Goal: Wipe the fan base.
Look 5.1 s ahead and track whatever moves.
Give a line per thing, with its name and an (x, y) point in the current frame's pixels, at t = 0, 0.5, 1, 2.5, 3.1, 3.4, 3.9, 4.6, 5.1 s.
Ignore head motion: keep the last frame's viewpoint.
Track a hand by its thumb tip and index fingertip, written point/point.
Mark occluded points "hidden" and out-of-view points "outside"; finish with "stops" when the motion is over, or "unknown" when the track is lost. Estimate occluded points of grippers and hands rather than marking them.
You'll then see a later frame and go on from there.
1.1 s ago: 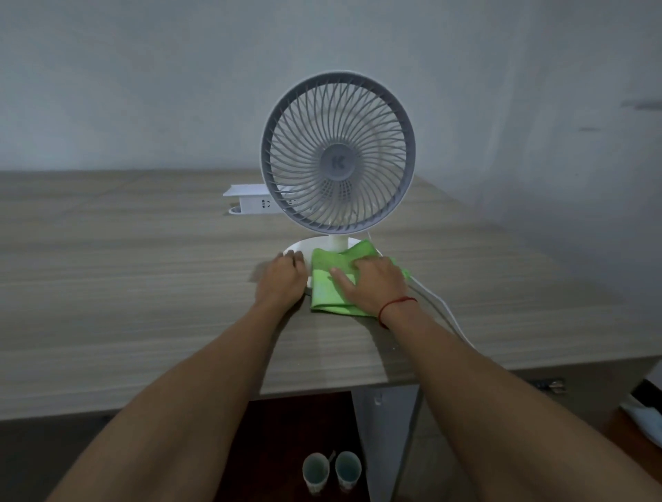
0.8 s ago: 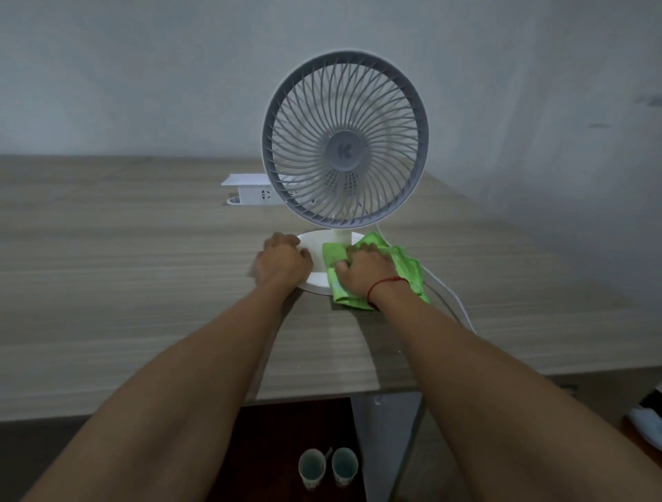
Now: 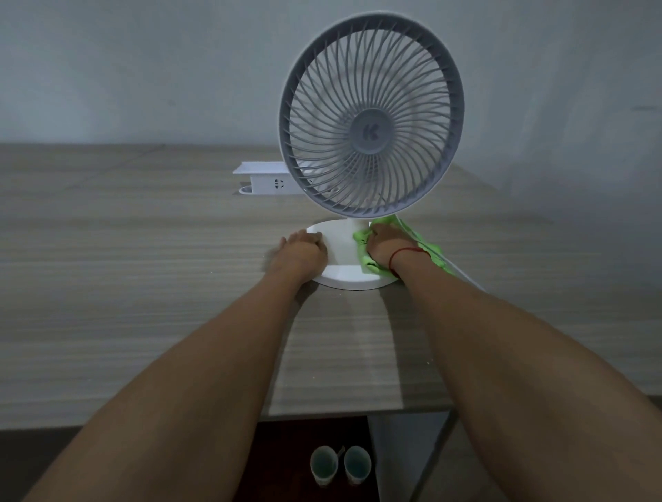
green cleaning cloth: (393, 246) (394, 262) (383, 255) (373, 278) (379, 278) (362, 282) (361, 285) (258, 285) (63, 316)
left hand: (318, 239)/(315, 234) (315, 247)/(315, 239) (317, 249)/(319, 238) (305, 263)/(314, 254) (284, 259)/(280, 248) (294, 260)/(297, 267) (341, 270)/(305, 281) (230, 262)/(212, 267) (21, 309)/outside
right hand: (371, 235)/(373, 233) (373, 246)/(377, 243) (376, 232)/(375, 216) (328, 264)/(336, 261) (334, 264)/(347, 251) (359, 252)/(365, 253) (375, 274)/(415, 261) (272, 268)/(282, 273) (83, 307)/(102, 297)

